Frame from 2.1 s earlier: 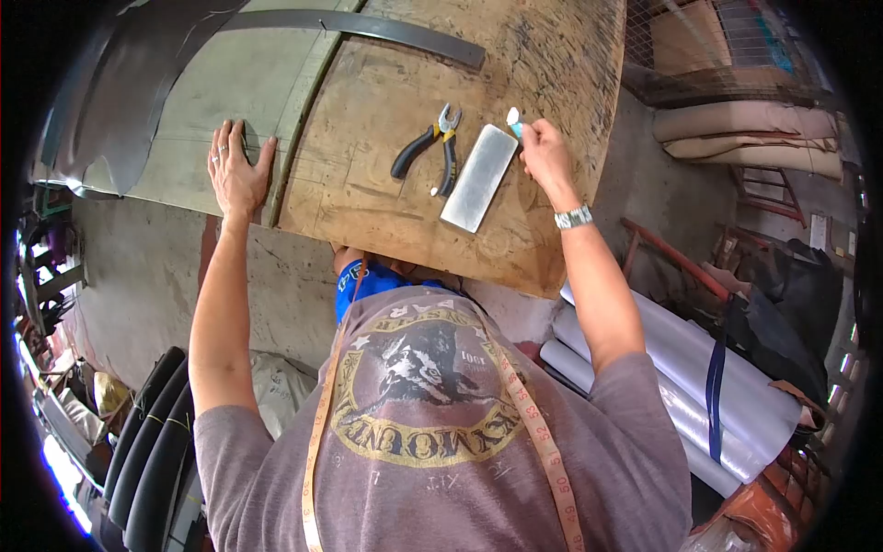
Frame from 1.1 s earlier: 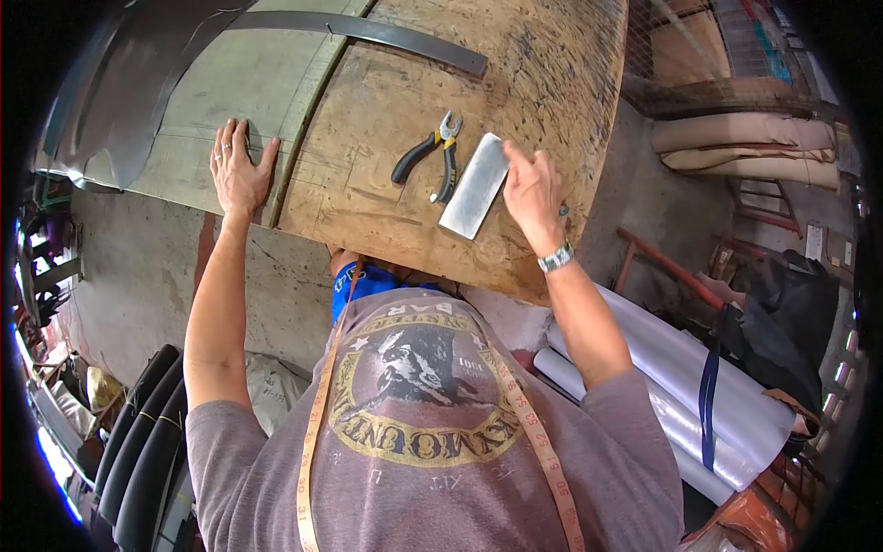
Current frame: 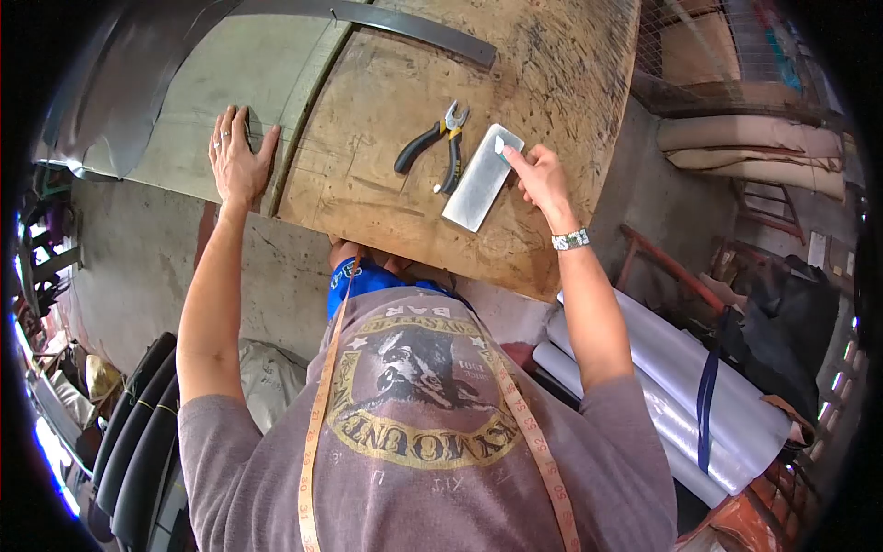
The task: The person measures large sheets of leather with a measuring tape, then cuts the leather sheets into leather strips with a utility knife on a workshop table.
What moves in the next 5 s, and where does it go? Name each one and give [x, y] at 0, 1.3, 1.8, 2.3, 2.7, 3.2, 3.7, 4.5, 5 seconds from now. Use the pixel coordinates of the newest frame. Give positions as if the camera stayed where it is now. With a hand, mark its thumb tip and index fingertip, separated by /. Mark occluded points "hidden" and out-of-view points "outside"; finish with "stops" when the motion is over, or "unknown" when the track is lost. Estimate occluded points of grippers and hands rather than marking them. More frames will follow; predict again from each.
teal utility knife: [505, 150] [516, 154] [447, 133] [394, 116] [383, 143] stops
large dark brown leather sheet: [117, 76] [117, 76] [117, 76] [89, 82] [106, 97] [115, 89] [79, 99] hidden [83, 96]
left hand: [273, 127]/[240, 106] [271, 129]/[241, 108] [246, 131]/[226, 108] [149, 121]/[147, 111] [194, 166]/[196, 156] [89, 137]/[76, 127] [74, 134]/[75, 130] unknown
right hand: [507, 149]/[525, 174] [525, 157]/[539, 166] [445, 143]/[450, 143] [375, 128]/[388, 108] [218, 130]/[239, 132] [235, 144]/[249, 134] [128, 140]/[142, 124] [139, 146]/[157, 145] [166, 162]/[173, 173]

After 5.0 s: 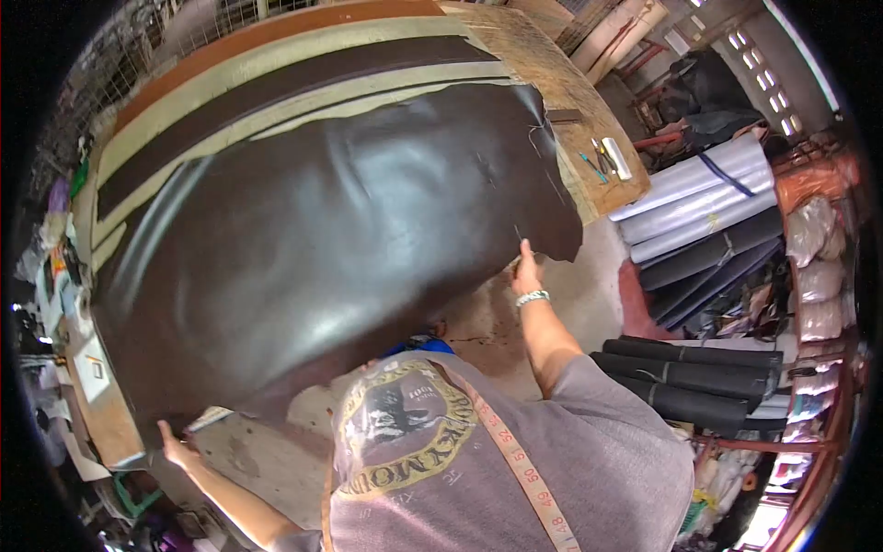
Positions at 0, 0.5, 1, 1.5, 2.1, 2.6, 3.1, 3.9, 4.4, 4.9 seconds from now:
large dark brown leather sheet: [338, 235] [360, 229] [279, 282] [333, 248] [329, 257] [412, 349] [665, 289] [423, 242] [345, 216] [340, 230]
left hand: [157, 419]/[167, 424] [168, 416]/[176, 421] [225, 410]/[225, 407] [278, 413]/[275, 422] [584, 278]/[514, 248] [696, 235]/[651, 229] [802, 338]/[803, 281] unknown
right hand: [525, 238]/[521, 251] [542, 256]/[538, 259] [551, 232]/[542, 240] [545, 221]/[544, 231] [552, 259]/[545, 247] [608, 377]/[632, 334] [560, 393]/[563, 371] [661, 89]/[673, 75] [507, 208]/[516, 187] [563, 227]/[540, 231]

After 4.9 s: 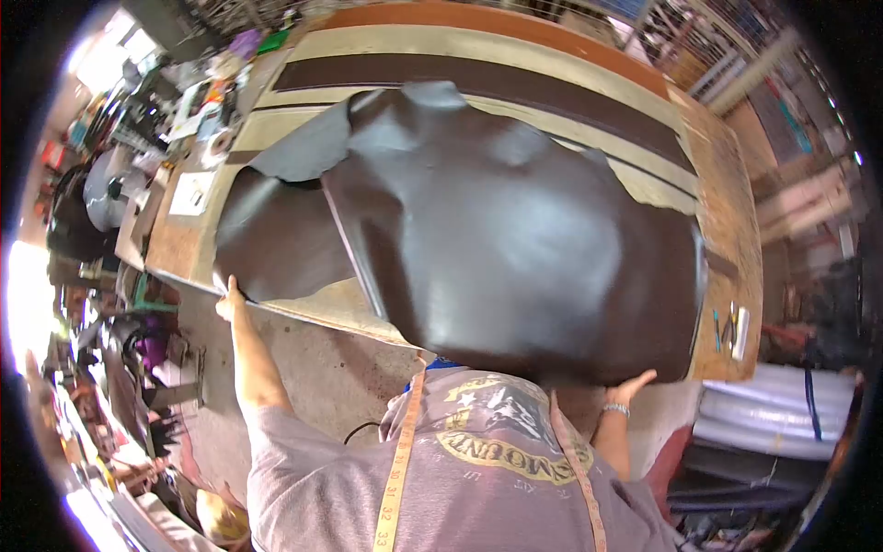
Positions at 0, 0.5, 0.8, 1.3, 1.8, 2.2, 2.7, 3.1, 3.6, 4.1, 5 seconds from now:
large dark brown leather sheet: [476, 241] [499, 260] [442, 255] [439, 254] [510, 283] [493, 260] [493, 260] [493, 260] [425, 241] [412, 225] [497, 255]
long brown leather strip: [720, 265] [720, 265] [720, 265] [720, 265] [720, 265] [720, 265] [700, 253] [639, 177] [508, 98] [427, 147] [573, 127]
left hand: [234, 275]/[233, 293] [217, 298]/[221, 306] [225, 307]/[229, 312] [206, 322]/[209, 323] [234, 298]/[214, 311] [543, 260]/[519, 233] [621, 267]/[599, 238] unknown
right hand: [656, 368]/[636, 357] [679, 362]/[679, 363] [666, 378]/[660, 374] [654, 379]/[648, 380] [654, 397]/[652, 407] [720, 290]/[726, 282] [716, 266]/[713, 248] [739, 209]/[736, 194] unknown

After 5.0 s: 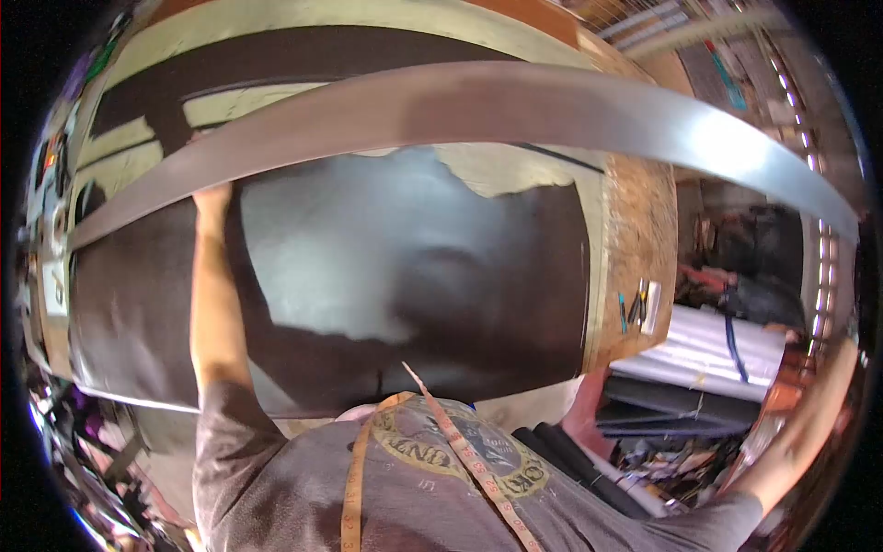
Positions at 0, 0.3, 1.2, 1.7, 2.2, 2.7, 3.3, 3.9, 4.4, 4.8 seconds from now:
large dark brown leather sheet: [352, 276] [301, 251] [301, 251] [301, 251] [301, 251] [301, 251] [301, 251] [139, 292] [117, 285] [330, 251]
long brown leather strip: [435, 102] [496, 156] [443, 187] [379, 208] [318, 202] [236, 227] [189, 228] [157, 223] [138, 229] [354, 146]
left hand: [226, 137]/[209, 122] [496, 265]/[487, 218] [548, 307]/[540, 271] [545, 304]/[535, 279] [308, 375]/[273, 363] [125, 363]/[107, 360] [113, 338]/[92, 325] [83, 213]/[81, 204] [74, 212]/[69, 206] [75, 314]/[67, 295]

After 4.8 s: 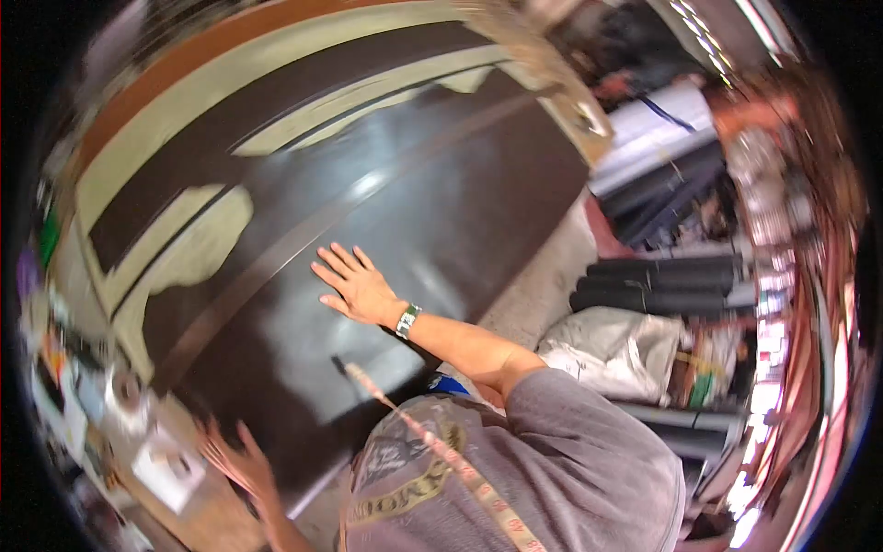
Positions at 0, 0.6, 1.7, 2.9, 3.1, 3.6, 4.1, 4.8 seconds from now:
large dark brown leather sheet: [366, 255] [366, 255] [473, 212] [486, 222] [499, 201] [507, 195] [490, 237] [511, 199]
left hand: [236, 424]/[210, 415] [327, 443]/[323, 438] [456, 341]/[443, 348] [463, 352]/[447, 356] [457, 357]/[442, 350] [467, 345]/[443, 351] [484, 329]/[469, 327] [496, 329]/[479, 331]
right hand: [328, 298]/[323, 263] [543, 192]/[553, 177] [558, 133]/[560, 126] [571, 139]/[572, 143] [572, 139]/[575, 146] stops

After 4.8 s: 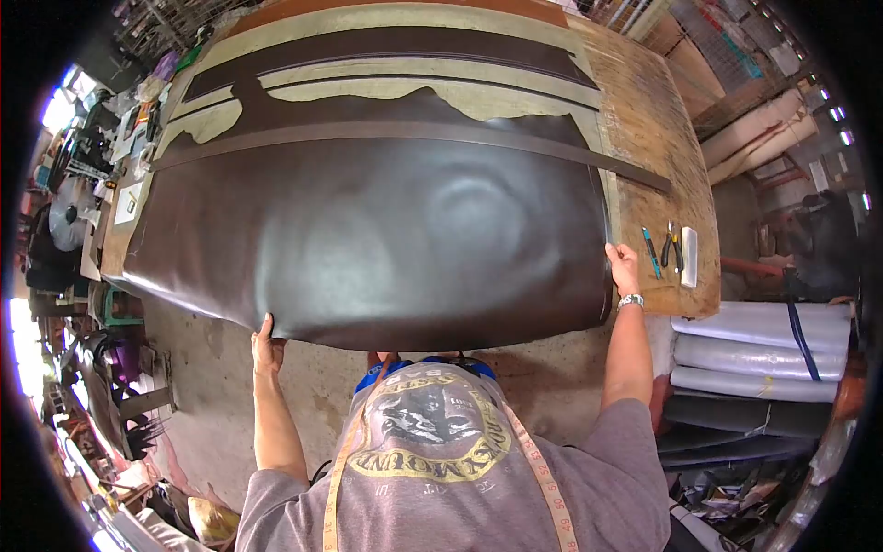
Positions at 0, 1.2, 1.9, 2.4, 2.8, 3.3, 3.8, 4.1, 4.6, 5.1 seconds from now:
large dark brown leather sheet: [386, 221] [366, 230] [304, 222] [283, 217] [282, 215] [283, 216] [319, 219] [349, 226] [402, 211] [427, 226]
left hand: [266, 314]/[270, 310] [269, 318]/[277, 317] [149, 277]/[161, 290] [130, 261]/[137, 287] [127, 265]/[137, 283] [128, 269]/[140, 286] [135, 273]/[133, 291] [177, 204]/[164, 205] [478, 206]/[467, 169] [542, 221]/[529, 174]
right hand: [606, 243]/[612, 258] [607, 251]/[615, 264] [536, 277]/[562, 268] [485, 270]/[528, 278] [484, 271]/[529, 281] [483, 271]/[527, 280] [464, 261]/[504, 266] [516, 270]/[555, 275] [594, 236]/[614, 238] [606, 235]/[611, 245]

